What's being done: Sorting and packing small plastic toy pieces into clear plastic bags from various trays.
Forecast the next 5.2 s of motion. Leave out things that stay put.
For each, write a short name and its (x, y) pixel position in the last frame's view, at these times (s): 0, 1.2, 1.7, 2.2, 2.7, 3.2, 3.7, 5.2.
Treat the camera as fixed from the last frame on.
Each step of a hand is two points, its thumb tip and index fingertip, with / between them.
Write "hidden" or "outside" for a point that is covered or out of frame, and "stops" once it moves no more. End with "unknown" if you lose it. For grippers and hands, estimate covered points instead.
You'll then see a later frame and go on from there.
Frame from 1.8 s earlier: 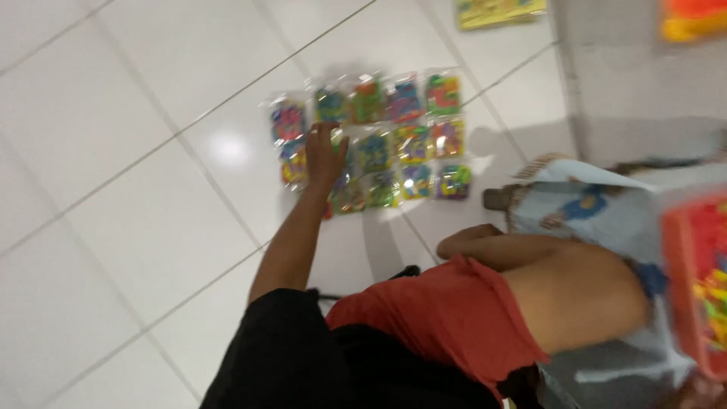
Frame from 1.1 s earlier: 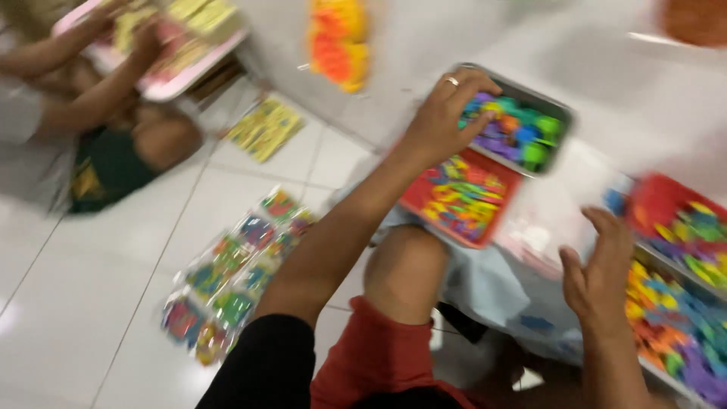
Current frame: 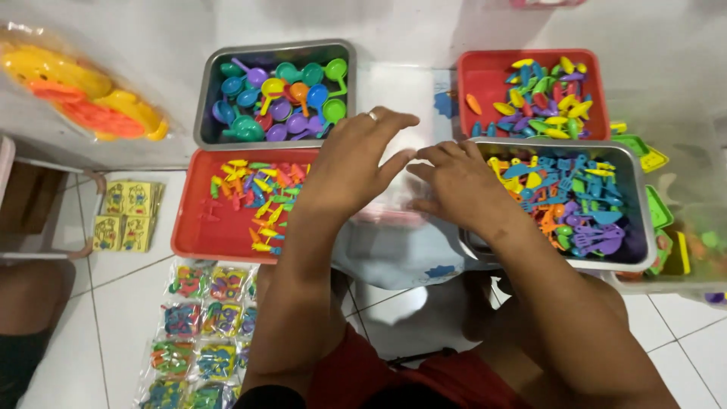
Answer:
clear plastic bag: (392, 187) (422, 146) (448, 134) (426, 158) (459, 86) (528, 87) (445, 126) (456, 118)
left hand: (406, 158)/(415, 123) (418, 195)/(375, 102) (419, 150)/(423, 128) (414, 144)/(413, 132) (458, 191)/(435, 140) (467, 230)/(486, 184) (400, 156)/(405, 147) (423, 113)/(430, 104)
right hand: (417, 207)/(413, 174) (483, 158)/(467, 155) (460, 150)/(458, 141) (450, 152)/(448, 136) (444, 160)/(445, 113) (568, 108)/(557, 95) (489, 149)/(478, 120) (644, 164)/(617, 151)

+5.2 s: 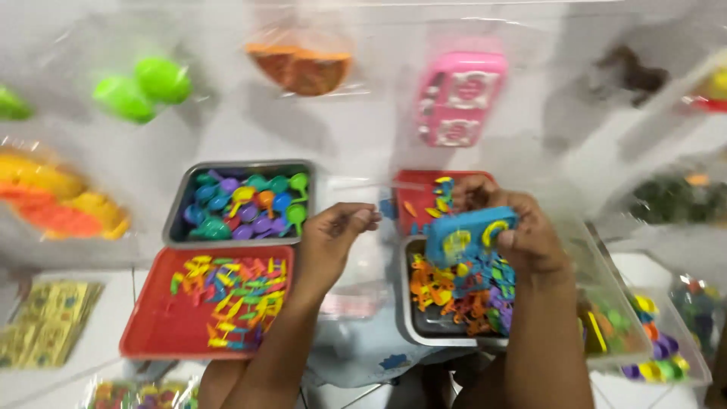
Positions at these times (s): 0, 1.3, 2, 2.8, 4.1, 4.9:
clear plastic bag: (392, 216) (384, 241) (389, 245) (378, 248) (379, 240) (374, 234)
blue toy stove with yellow burners: (471, 236) (436, 220) (398, 226) (392, 226) (378, 242) (373, 245)
left hand: (368, 213)/(373, 207) (379, 253)/(380, 246) (370, 245)/(376, 248) (370, 247)/(369, 241) (370, 247)/(372, 228) (364, 233)/(369, 217)
right hand: (505, 240)/(494, 233) (453, 240)/(456, 217) (419, 231)/(426, 211) (414, 233)/(421, 212) (390, 256)/(394, 228) (384, 246)/(386, 231)

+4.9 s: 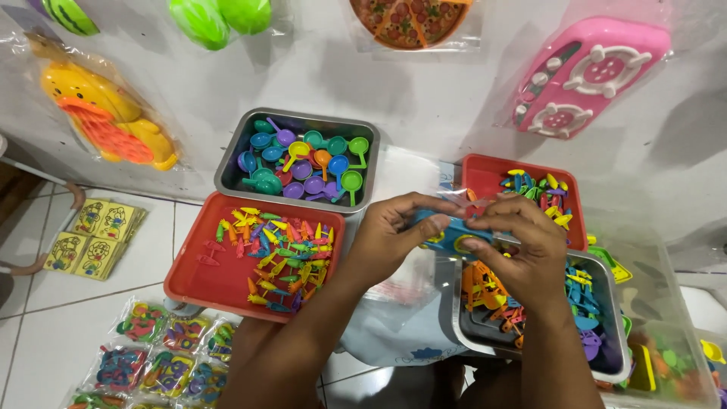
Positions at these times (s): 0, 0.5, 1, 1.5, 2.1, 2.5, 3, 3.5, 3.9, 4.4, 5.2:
clear plastic bag: (454, 222) (458, 226) (450, 229) (451, 236) (444, 225) (459, 210) (470, 207) (462, 203) (474, 198) (465, 206) (473, 185)
blue toy stove with yellow burners: (451, 234) (451, 237) (446, 232) (449, 234) (444, 236) (462, 228) (461, 231) (452, 229) (461, 230) (459, 234) (463, 221)
left hand: (447, 218)/(455, 201) (449, 219)/(453, 208) (446, 219)/(448, 206) (438, 213)/(448, 204) (418, 198)/(425, 182) (443, 242)/(443, 229) (453, 238)/(451, 228) (449, 225)/(451, 214) (449, 224)/(458, 207) (453, 227)/(461, 212) (445, 227)/(447, 209)
right hand: (460, 237)/(468, 221) (480, 227)/(489, 229) (476, 228)/(479, 222) (478, 231)/(478, 222) (473, 233)/(475, 218) (492, 229)/(492, 218) (512, 214)/(519, 211) (478, 228)/(477, 225) (476, 227)/(476, 212) (477, 226)/(475, 220) (478, 215)/(481, 199)

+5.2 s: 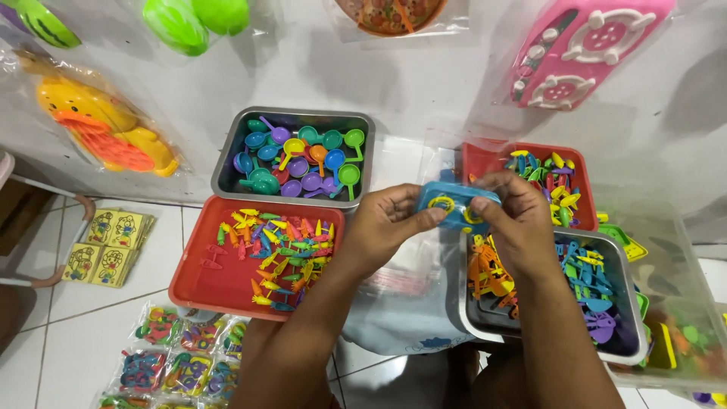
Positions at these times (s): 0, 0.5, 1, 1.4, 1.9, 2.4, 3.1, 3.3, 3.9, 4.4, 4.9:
clear plastic bag: (466, 170) (476, 174) (485, 179) (467, 161) (463, 181) (453, 184) (477, 158) (478, 164) (475, 179) (472, 165) (468, 143)
blue toy stove with yellow burners: (458, 208) (464, 216) (465, 217) (463, 212) (438, 219) (435, 227) (455, 224) (451, 225) (446, 229) (432, 218) (447, 213)
left hand: (438, 216)/(440, 196) (446, 224)/(444, 220) (451, 226)/(443, 224) (443, 216)/(443, 201) (430, 211)/(438, 198) (427, 206)/(435, 200) (439, 240)/(443, 217) (440, 241)/(444, 218) (440, 226)/(446, 216) (431, 210)/(433, 194) (432, 201)/(435, 181)
right hand: (473, 201)/(475, 184) (453, 213)/(463, 199) (453, 212)/(465, 196) (500, 194)/(487, 181) (463, 216)/(469, 208) (456, 221)/(456, 216) (468, 214)/(469, 196) (470, 212)/(466, 208) (464, 214)/(461, 212) (472, 207)/(470, 196) (486, 195)/(486, 192)

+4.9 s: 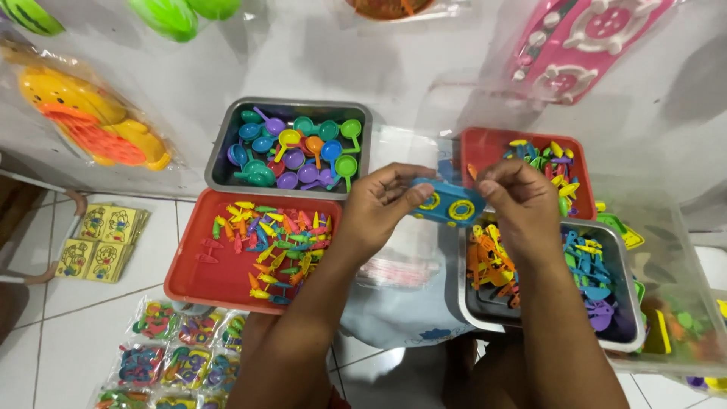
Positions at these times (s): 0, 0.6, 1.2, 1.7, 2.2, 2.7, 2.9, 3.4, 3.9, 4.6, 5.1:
clear plastic bag: (466, 131) (479, 133) (492, 123) (499, 131) (510, 139) (506, 138) (507, 126) (502, 126) (495, 145) (475, 171) (466, 179)
blue toy stove with yellow burners: (445, 202) (441, 205) (444, 195) (452, 206) (446, 228) (437, 218) (452, 215) (452, 208) (452, 212) (434, 218) (440, 216)
left hand: (430, 190)/(432, 169) (430, 189)/(436, 174) (438, 233)/(435, 174) (436, 229)/(443, 211) (444, 235)/(452, 210) (435, 217)/(439, 183) (436, 223)/(445, 191) (431, 210)/(435, 184) (437, 213)/(438, 187) (429, 189)/(432, 175) (442, 206)/(440, 178)
right hand: (484, 183)/(484, 180) (462, 208)/(464, 195) (478, 190)/(478, 185) (491, 192)/(500, 184) (480, 191)/(482, 183) (472, 207)/(471, 207) (492, 193)/(492, 185) (494, 193)/(495, 191) (496, 187)/(497, 187) (457, 220)/(461, 211) (464, 210)/(466, 206)

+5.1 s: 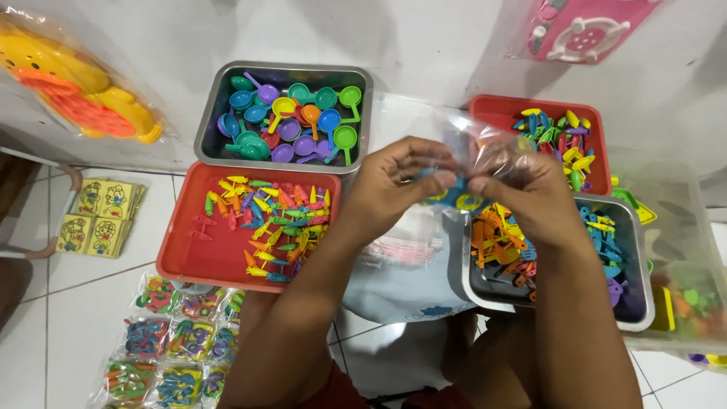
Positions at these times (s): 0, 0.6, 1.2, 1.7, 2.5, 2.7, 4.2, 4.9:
clear plastic bag: (477, 150) (471, 158) (475, 147) (475, 169) (491, 149) (480, 161) (432, 184) (419, 159)
blue toy stove with yellow burners: (448, 191) (444, 195) (445, 165) (449, 189) (452, 189) (450, 191) (406, 245) (409, 220)
left hand: (451, 181)/(449, 149) (444, 185)/(448, 167) (434, 185)/(433, 146) (444, 201)/(447, 168) (448, 201)/(457, 168) (453, 208)/(462, 170) (418, 161)/(422, 150) (393, 134)/(399, 124)
right hand: (473, 185)/(476, 180) (468, 190)/(468, 177) (469, 212)/(466, 166) (477, 181)/(478, 177) (488, 171)/(480, 172) (486, 173)/(478, 168) (567, 329)/(646, 312) unknown

